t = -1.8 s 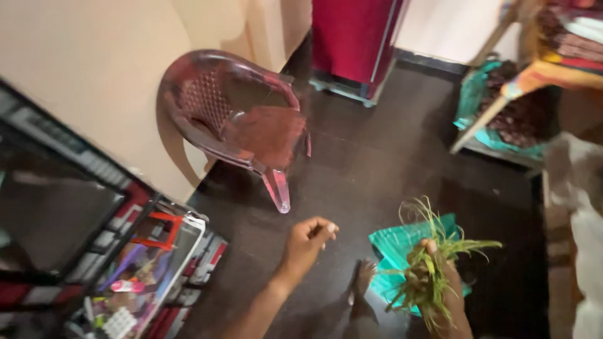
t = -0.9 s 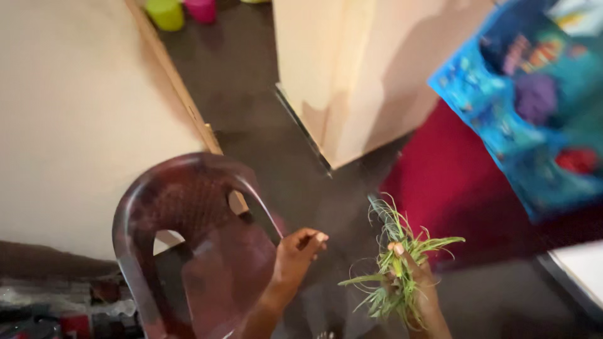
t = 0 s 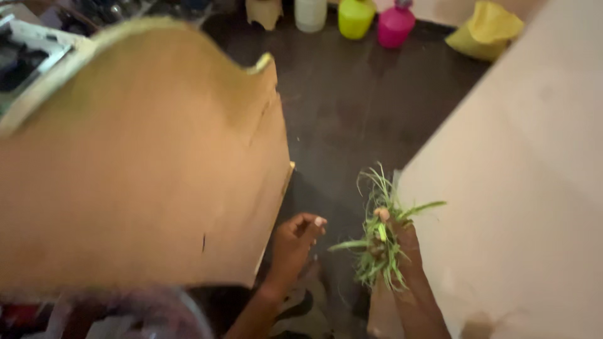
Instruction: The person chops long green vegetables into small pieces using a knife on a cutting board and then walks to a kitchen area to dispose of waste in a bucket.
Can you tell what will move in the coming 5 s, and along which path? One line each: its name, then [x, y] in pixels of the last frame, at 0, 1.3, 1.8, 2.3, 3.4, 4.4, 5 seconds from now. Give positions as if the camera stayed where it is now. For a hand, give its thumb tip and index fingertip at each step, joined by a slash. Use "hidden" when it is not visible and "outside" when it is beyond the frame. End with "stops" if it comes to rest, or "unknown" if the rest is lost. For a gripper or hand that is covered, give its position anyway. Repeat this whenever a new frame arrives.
bunch of green vegetable peels: [381, 237] [276, 88] [249, 88] [245, 91] [232, 101] hidden hidden
waste bin with blue lid: hidden [196, 179] [192, 200] [211, 157] [206, 114] [205, 146] [204, 135]
left hand: [320, 222]/[325, 225] [223, 181]/[230, 185] [211, 208]/[213, 215] [239, 159]/[239, 172] [187, 143]/[196, 143] [236, 158]/[242, 169] [236, 149]/[237, 161]
right hand: [383, 215]/[378, 219] [269, 85]/[274, 95] [239, 89]/[245, 98] [240, 94]/[245, 97] [223, 102]/[228, 107] [231, 124]/[227, 128] [231, 122]/[231, 127]

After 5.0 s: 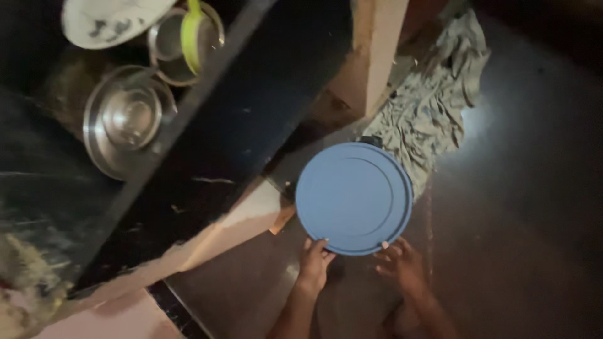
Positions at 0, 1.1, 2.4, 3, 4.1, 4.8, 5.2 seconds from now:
waste bin with blue lid: [353, 199] [239, 179] hidden hidden hidden hidden hidden
left hand: [325, 239]/[318, 230] [260, 295]/[255, 278] outside outside outside outside outside
right hand: [388, 244]/[391, 236] [326, 306]/[335, 254] outside outside outside outside outside

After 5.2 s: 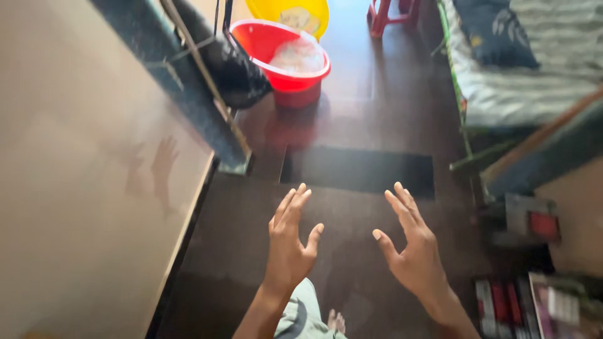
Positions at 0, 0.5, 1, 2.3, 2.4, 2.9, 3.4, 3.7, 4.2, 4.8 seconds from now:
black-handled knife: hidden hidden [496, 112] [496, 112] [496, 112] [496, 112] [496, 112] [555, 112] outside outside
long green drumstick pod: hidden hidden [481, 114] [481, 114] [481, 114] [481, 114] [481, 114] [481, 114] [563, 106] [565, 97]
left hand: [320, 227]/[309, 192] [332, 141]/[325, 110] [376, 126]/[371, 95] [510, 137]/[514, 111] [511, 128]/[518, 103] [509, 130]/[508, 124] [513, 126]/[517, 117] [537, 126]/[549, 116] [560, 132]/[575, 115] [587, 129]/outside
right hand: [377, 232]/[389, 192] [372, 143]/[383, 110] [422, 137]/[436, 105] [548, 152]/[560, 134] [540, 151]/[551, 135] [546, 153]/[555, 146] [550, 131]/[552, 130] [550, 121]/[566, 112] [582, 149]/[596, 152] [582, 147]/[596, 152]

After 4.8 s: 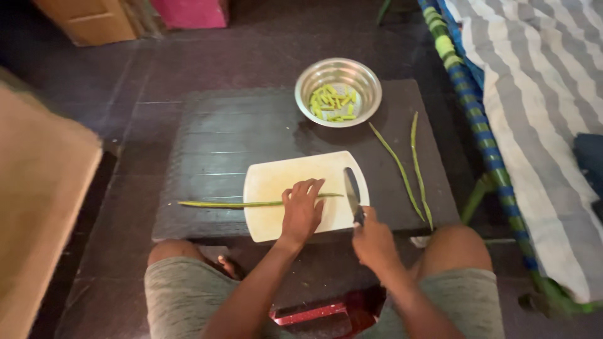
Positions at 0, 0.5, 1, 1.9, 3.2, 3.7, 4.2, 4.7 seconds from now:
black-handled knife: [355, 202] [346, 200] [343, 189] [392, 187] stops
long green drumstick pod: [261, 203] [258, 201] [259, 204] [266, 193] [292, 202] [295, 210] [289, 201] [279, 208]
thin drumstick tip with fibre strand: hidden hidden hidden hidden hidden hidden [356, 199] [338, 216]
left hand: [322, 203]/[322, 181] [332, 193]/[331, 190] [334, 198]/[333, 196] [321, 203]/[333, 197] [323, 191]/[325, 176] [324, 191]/[325, 179] [308, 184]/[307, 178] [289, 182]/[297, 179]
right hand: [359, 228]/[363, 211] [346, 227]/[355, 217] [340, 210]/[349, 207] [336, 194]/[335, 193] [372, 172]/[363, 179] [358, 180]/[353, 182] [336, 195]/[334, 204] [333, 205]/[330, 217]

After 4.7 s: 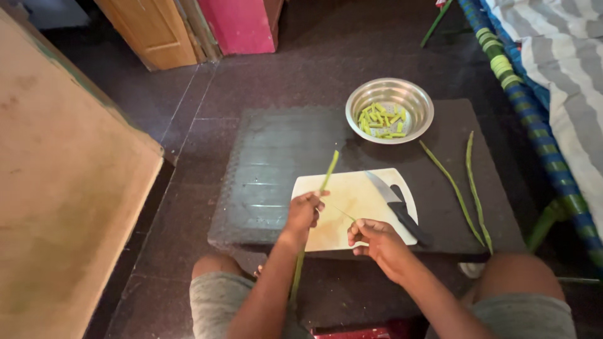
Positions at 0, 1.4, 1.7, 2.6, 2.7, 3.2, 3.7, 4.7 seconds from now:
black-handled knife: [396, 204] [396, 204] [396, 204] [369, 197] [371, 202] [396, 199] [378, 202] [351, 204]
long green drumstick pod: [307, 221] [309, 211] [312, 206] [295, 221] [292, 211] [294, 210] [292, 207] [289, 209]
thin drumstick tip with fibre strand: [349, 217] [427, 212] [453, 212] [424, 195] stops
left hand: [318, 196]/[327, 194] [290, 206]/[275, 200] [292, 205]/[276, 193] [299, 215]/[287, 196] [289, 213]/[290, 195] [317, 215]/[321, 208] [343, 211]/[344, 208] [343, 211]/[346, 210]
right hand: [360, 222]/[356, 234] [401, 223]/[398, 212] [435, 223]/[434, 217] [380, 225]/[387, 208] [382, 230]/[392, 210] [396, 220]/[396, 221] [378, 225]/[379, 229] [357, 243]/[364, 232]

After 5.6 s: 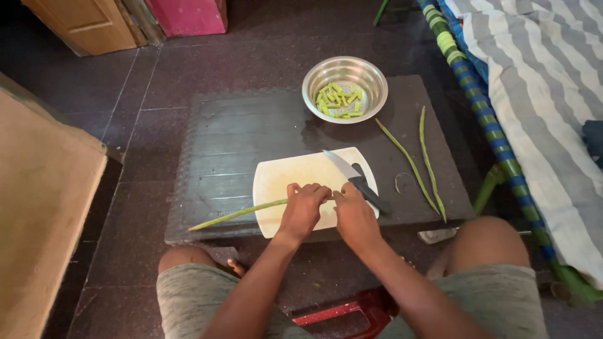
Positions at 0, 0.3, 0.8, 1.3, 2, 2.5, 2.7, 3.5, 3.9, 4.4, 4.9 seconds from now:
long green drumstick pod: [266, 205] [274, 197] [276, 192] [277, 198] [266, 200] [265, 196] [265, 198] [261, 211] stops
short green drumstick piece: hidden hidden hidden [352, 193] [365, 188] [360, 188] [356, 191] [337, 196] [339, 200] [339, 200] [345, 203]
left hand: [318, 201]/[328, 197] [326, 203]/[333, 202] [328, 197]/[330, 194] [327, 204]/[328, 201] [315, 201]/[318, 198] [317, 201]/[321, 199] [317, 201]/[320, 200] [331, 194]/[333, 186] [334, 196]/[336, 190] [336, 201]/[338, 193] [342, 213]/[347, 199]
right hand: [339, 208]/[336, 192] [345, 206]/[341, 201] [340, 200]/[337, 193] [358, 192]/[353, 185] [373, 185]/[368, 185] [366, 190]/[359, 181] [362, 191]/[357, 181] [346, 206]/[347, 198] [348, 209]/[347, 202] [346, 211]/[346, 205] [348, 217]/[352, 214]

